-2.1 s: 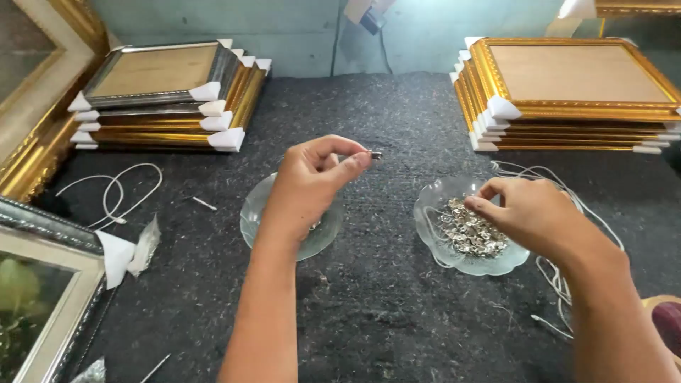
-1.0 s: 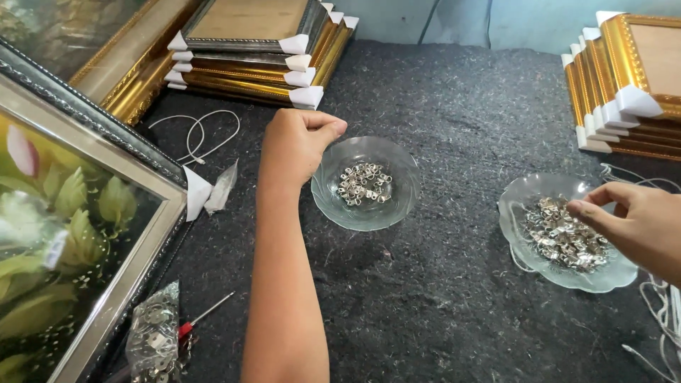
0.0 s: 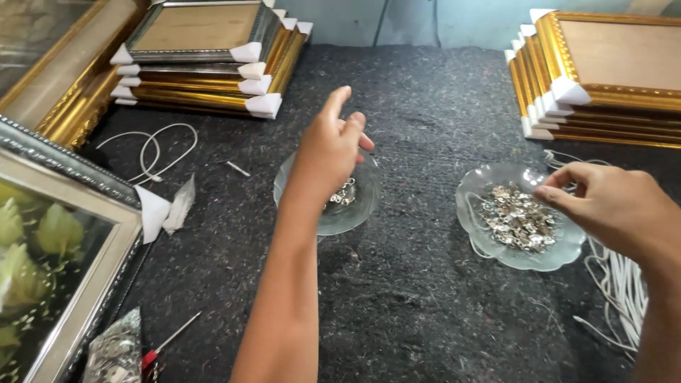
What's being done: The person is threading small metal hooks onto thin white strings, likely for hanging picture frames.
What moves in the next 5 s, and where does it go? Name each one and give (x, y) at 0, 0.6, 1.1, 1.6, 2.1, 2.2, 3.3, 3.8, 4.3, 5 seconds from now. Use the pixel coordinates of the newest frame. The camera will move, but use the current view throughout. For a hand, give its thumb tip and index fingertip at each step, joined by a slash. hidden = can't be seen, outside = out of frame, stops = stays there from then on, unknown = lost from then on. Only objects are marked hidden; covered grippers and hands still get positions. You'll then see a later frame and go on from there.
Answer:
small folded metal hanger clip: hidden hidden hidden hidden (510, 181) (512, 178) (513, 161) (511, 157) (512, 158) (500, 150)
left hand: (359, 115)/(350, 88) (498, 188)/(494, 147) (489, 185)/(486, 149) (491, 184)/(489, 153) (495, 187)/(503, 173) (497, 182)/(505, 174) (504, 170)/(506, 157) (503, 166)/(500, 155) (505, 168)/(502, 156) (491, 154)/(488, 135)
right hand: (533, 191)/(549, 201) (521, 207)/(522, 210) (508, 212)/(517, 212) (511, 213)/(511, 214) (527, 191)/(522, 188) (525, 188)/(527, 185) (507, 223)/(505, 223) (492, 221)/(505, 224) (494, 217)/(508, 221) (530, 166)/(533, 169)

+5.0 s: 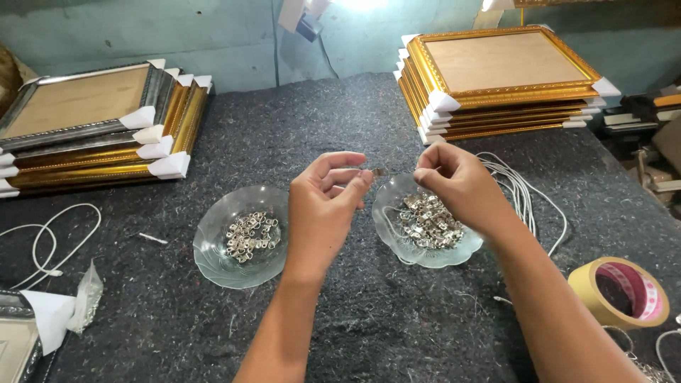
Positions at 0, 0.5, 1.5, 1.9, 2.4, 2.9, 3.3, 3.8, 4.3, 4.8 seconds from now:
small folded metal hanger clip: (377, 172) (381, 175) (379, 179) (382, 180) (386, 169) (396, 175) (399, 173) (399, 173) (402, 171) (396, 167)
small metal hanger ring: hidden (391, 176) (387, 179) (387, 180) (389, 163) (398, 168) (401, 171) (400, 170) (403, 167) hidden
left hand: (368, 178)/(365, 161) (374, 179)/(371, 164) (373, 176)/(362, 165) (372, 173)/(361, 163) (386, 174)/(367, 163) (389, 178)/(368, 162) (393, 182)/(372, 159) (392, 178)/(372, 157) (393, 178)/(373, 157) (391, 174)/(391, 168)
right hand: (414, 177)/(418, 179) (392, 180)/(391, 155) (389, 186)/(390, 165) (387, 186)/(390, 176) (392, 188)/(396, 163) (389, 195)/(399, 163) (395, 179)/(395, 169) (401, 181)/(395, 163) (406, 177)/(401, 163) (402, 168)/(398, 160)

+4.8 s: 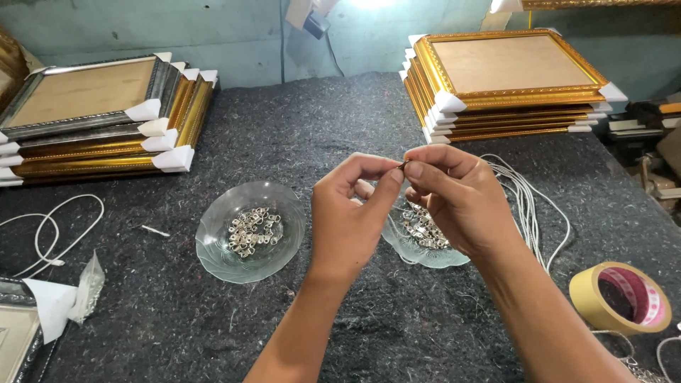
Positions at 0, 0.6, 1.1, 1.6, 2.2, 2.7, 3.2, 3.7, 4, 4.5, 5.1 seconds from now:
small folded metal hanger clip: (403, 166) (398, 167) (405, 168) (405, 169) (399, 179) (406, 176) (401, 170) (406, 179) (406, 178) (408, 176) (405, 172)
left hand: (398, 173)/(398, 167) (386, 183)/(387, 184) (391, 171)/(399, 171) (395, 168)/(398, 152) (391, 181)/(406, 170) (393, 180)/(402, 183) (390, 175)/(394, 174) (399, 186)/(399, 185) (408, 195)/(409, 218) (398, 188)/(405, 204) (407, 188)/(409, 192)
right hand: (409, 167)/(405, 158) (398, 175)/(404, 165) (400, 175)/(405, 167) (408, 174)/(404, 190) (404, 180)/(409, 200) (407, 175)/(421, 203) (407, 175)/(414, 198) (408, 182)/(420, 203) (424, 190)/(407, 207) (429, 171)/(422, 200) (419, 170)/(418, 194)

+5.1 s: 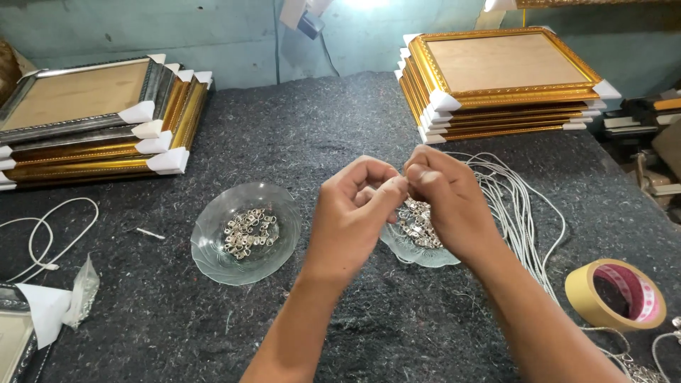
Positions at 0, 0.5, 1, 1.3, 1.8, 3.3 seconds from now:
small folded metal hanger clip: (398, 171) (395, 168) (397, 165) (393, 165) hidden (390, 160)
left hand: (400, 188)/(402, 192) (390, 175)/(389, 173) (390, 170)/(397, 164) (383, 167)/(393, 151) (391, 172)/(399, 173) (385, 167)/(388, 163)
right hand: (412, 169)/(412, 194) (403, 171)/(405, 161) (399, 169)/(395, 154) (396, 170)/(390, 167) (397, 169)/(393, 182) (476, 122)/(468, 121)

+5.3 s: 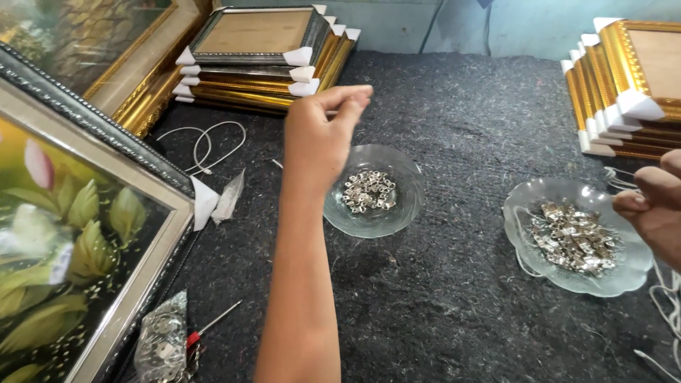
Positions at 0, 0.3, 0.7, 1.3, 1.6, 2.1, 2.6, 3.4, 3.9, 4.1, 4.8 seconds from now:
small folded metal hanger clip: hidden hidden hidden hidden hidden (610, 180) (591, 183) (589, 179) (565, 163) (565, 165) (560, 151)
left hand: (361, 98)/(373, 90) (517, 117)/(534, 105) (589, 172)/(605, 166) (579, 171)/(591, 162) (578, 178)/(593, 169) (605, 202)/(588, 190) (599, 189)/(599, 182) (577, 181)/(593, 171) (560, 179)/(575, 163) (563, 176)/(576, 164) (558, 155)/(574, 144)
right hand: outside outside (675, 160)/(651, 156) (566, 211)/(556, 201) (570, 214)/(564, 215) (625, 172)/(611, 171) (602, 188)/(590, 193) (584, 230)/(581, 231) (567, 249)/(567, 247) (567, 247)/(565, 246) (558, 243)/(572, 248)

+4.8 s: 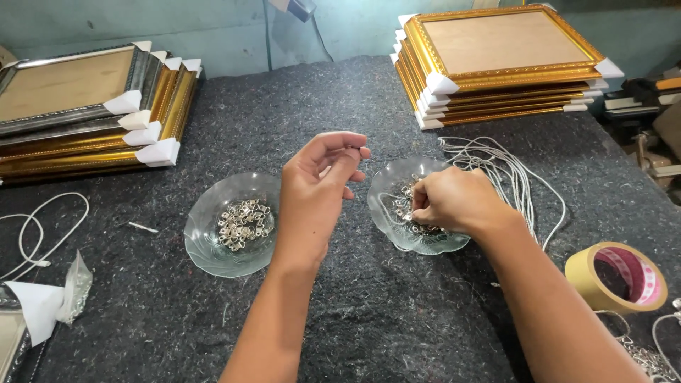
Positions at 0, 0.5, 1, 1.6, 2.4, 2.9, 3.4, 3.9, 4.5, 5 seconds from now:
small folded metal hanger clip: (356, 149) (359, 150) (364, 151) (364, 147) (387, 156) (375, 147) (382, 150) (386, 151) (391, 162) (399, 144)
left hand: (355, 153)/(365, 140) (353, 159)/(365, 141) (356, 162)/(355, 151) (367, 159)/(364, 158) (378, 154)/(372, 165) (365, 146)/(358, 159) (371, 147)/(366, 163) (377, 150)/(369, 167) (383, 156)/(365, 178) (397, 160)/(396, 140)
right hand: (413, 216)/(425, 217) (414, 213)/(424, 216) (415, 215)/(414, 215) (404, 205)/(414, 205) (403, 151)/(403, 142) (405, 149)/(411, 139) (395, 151)/(402, 134) (394, 155)/(399, 138) (396, 166)/(394, 154) (404, 147)/(406, 145)

